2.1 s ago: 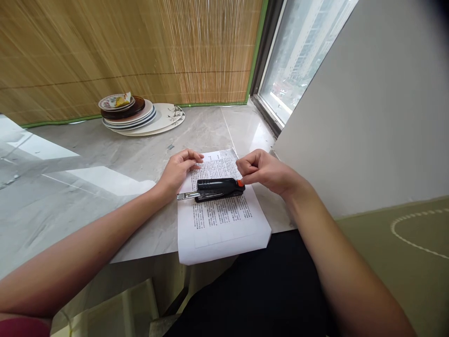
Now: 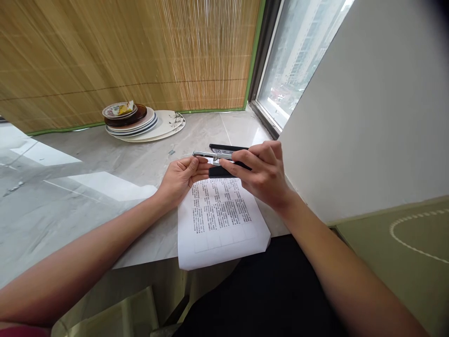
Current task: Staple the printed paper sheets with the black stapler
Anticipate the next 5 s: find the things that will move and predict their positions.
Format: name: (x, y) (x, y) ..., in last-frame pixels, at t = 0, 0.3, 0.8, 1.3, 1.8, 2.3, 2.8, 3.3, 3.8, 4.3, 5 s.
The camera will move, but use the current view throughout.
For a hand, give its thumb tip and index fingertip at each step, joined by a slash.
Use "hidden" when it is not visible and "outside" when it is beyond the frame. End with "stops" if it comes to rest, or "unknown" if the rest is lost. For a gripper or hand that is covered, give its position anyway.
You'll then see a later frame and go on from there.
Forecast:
black stapler with orange button: (232, 160) (230, 161) (232, 160) (230, 161) (230, 162) (235, 154) (217, 199) stops
small strip of staples: hidden hidden hidden hidden hidden (198, 159) (192, 155) (195, 156) (201, 158) (202, 160) (250, 141)
left hand: (201, 156)/(207, 162) (199, 155)/(207, 161) (199, 156)/(206, 160) (203, 159)/(208, 163) (202, 159)/(208, 163) (202, 160)/(209, 164) (197, 155)/(205, 159) (201, 156)/(208, 163) (206, 161)/(212, 170) (208, 162)/(212, 172) (182, 155)/(184, 150)
right hand: (226, 172)/(220, 166) (225, 172)/(219, 166) (226, 171)/(219, 164) (224, 174)/(219, 166) (225, 174)/(221, 166) (230, 169)/(225, 156) (218, 208)/(216, 202) (213, 201)/(214, 194) (216, 176)/(199, 165) (217, 174)/(201, 164) (244, 154)/(245, 142)

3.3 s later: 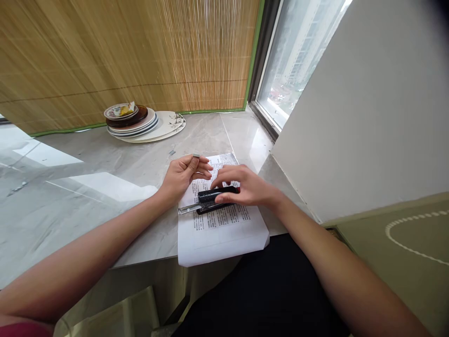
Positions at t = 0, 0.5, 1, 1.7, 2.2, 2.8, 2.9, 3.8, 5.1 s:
black stapler with orange button: (217, 198) (220, 198) (220, 198) (220, 198) (220, 198) (212, 201) (214, 195) (235, 164) (231, 165)
small strip of staples: (196, 156) (201, 158) (202, 159) (250, 141) (240, 145) (245, 146) stops
small strip of staples: (172, 152) (172, 152) (172, 152) (172, 152) (172, 152) hidden hidden (174, 146) (208, 163)
left hand: (201, 156)/(208, 163) (206, 161)/(212, 170) (208, 162)/(212, 171) (183, 155)/(184, 150) (169, 157)/(170, 154) (172, 157)/(177, 153) (172, 157)/(178, 155) (168, 145)/(174, 149) (204, 162)/(202, 157)
right hand: (213, 200)/(214, 193) (216, 176)/(200, 165) (217, 173)/(201, 164) (244, 154)/(245, 142) (247, 152)/(240, 148) (211, 210)/(205, 196) (214, 203)/(210, 195) (230, 170)/(231, 162) (232, 167)/(229, 165)

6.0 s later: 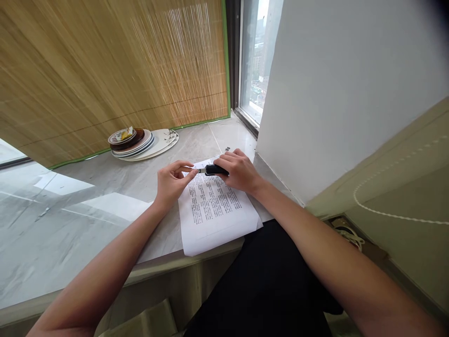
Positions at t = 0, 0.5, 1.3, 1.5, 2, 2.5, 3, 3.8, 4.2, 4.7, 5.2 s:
black stapler with orange button: (216, 170) (214, 171) (213, 172) (213, 171) (219, 170) (218, 168) (208, 175) (244, 171) (233, 176) stops
printed paper sheets: (215, 205) (215, 205) (215, 205) (215, 205) (215, 205) (215, 205) (215, 205) (211, 209) stops
left hand: (198, 171)/(195, 168) (199, 173)/(196, 171) (200, 173)/(192, 172) (200, 173)/(190, 171) (200, 174)/(196, 169) (201, 175)/(199, 167) (205, 176)/(201, 170) (220, 205)/(229, 188) (220, 207)/(233, 190) stops
right hand: (219, 169)/(216, 170) (220, 168)/(216, 172) (219, 168)/(213, 173) (218, 169)/(212, 172) (220, 169)/(216, 169) (219, 168)/(214, 165) (211, 173)/(203, 170) (244, 175)/(236, 169) (231, 180)/(223, 173) (230, 180)/(221, 180) (235, 181)/(225, 173)

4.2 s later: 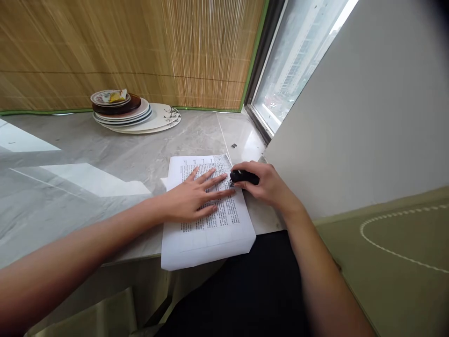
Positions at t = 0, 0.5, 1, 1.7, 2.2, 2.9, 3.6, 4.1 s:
black stapler with orange button: (244, 178) (237, 179) (241, 179) (195, 186) (217, 183) stops
printed paper sheets: (206, 210) (206, 210) (205, 212) (204, 211) (226, 203) (220, 202) (160, 216) (192, 211)
left hand: (217, 209)/(236, 192) (217, 210)/(234, 194) (217, 209)/(233, 193) (172, 150)/(180, 153) (167, 148)/(173, 146) (157, 140)/(159, 138) (136, 130)/(136, 127) (181, 162)/(188, 165)
right hand: (237, 182)/(230, 171) (234, 180)/(223, 179) (239, 183)/(229, 171) (210, 191)/(215, 183) (236, 155)/(238, 166) (215, 160)/(224, 147) (157, 177)/(141, 181) (197, 162)/(191, 159)

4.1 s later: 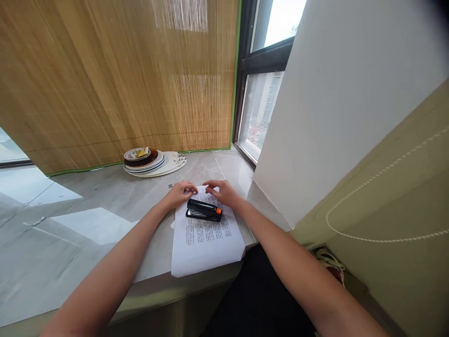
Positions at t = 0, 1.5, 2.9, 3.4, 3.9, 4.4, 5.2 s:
black stapler with orange button: (204, 211) (207, 211) (203, 245) (220, 217) (224, 223) (293, 290) (293, 290)
printed paper sheets: (207, 230) outside stops
left hand: (193, 193)/(198, 194) (190, 215)/(191, 204) unknown
right hand: (206, 191)/(201, 189) (221, 192)/(223, 204) (186, 215)/(183, 215) (207, 200)/(207, 190) (208, 204)/(206, 193) (185, 210)/(183, 205) (184, 212)/(180, 213)

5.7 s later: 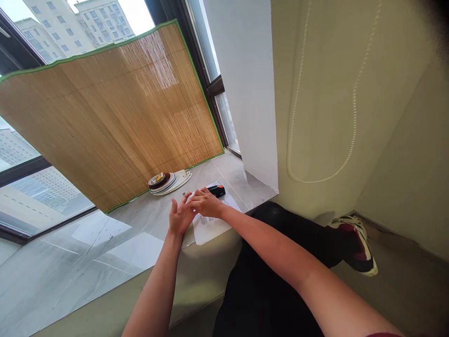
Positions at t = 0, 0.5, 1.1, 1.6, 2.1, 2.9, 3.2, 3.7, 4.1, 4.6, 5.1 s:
left hand: (173, 196)/(190, 193) (172, 196)/(189, 193) (170, 197)/(188, 195) (169, 197)/(188, 195) (169, 197)/(188, 195) (171, 197)/(189, 197) (171, 197)/(188, 197) (165, 200)/(169, 216) (183, 197)/(182, 196) (186, 200)/(186, 196) (187, 199)/(188, 191)
right hand: (193, 206)/(189, 208) (193, 207)/(187, 208) (193, 208)/(185, 208) (192, 207)/(184, 209) (191, 209)/(184, 211) (191, 211)/(188, 213) (191, 212)/(185, 215) (229, 168)/(226, 165) (226, 178)/(225, 180) (233, 173)/(229, 173) (232, 178)/(228, 177)

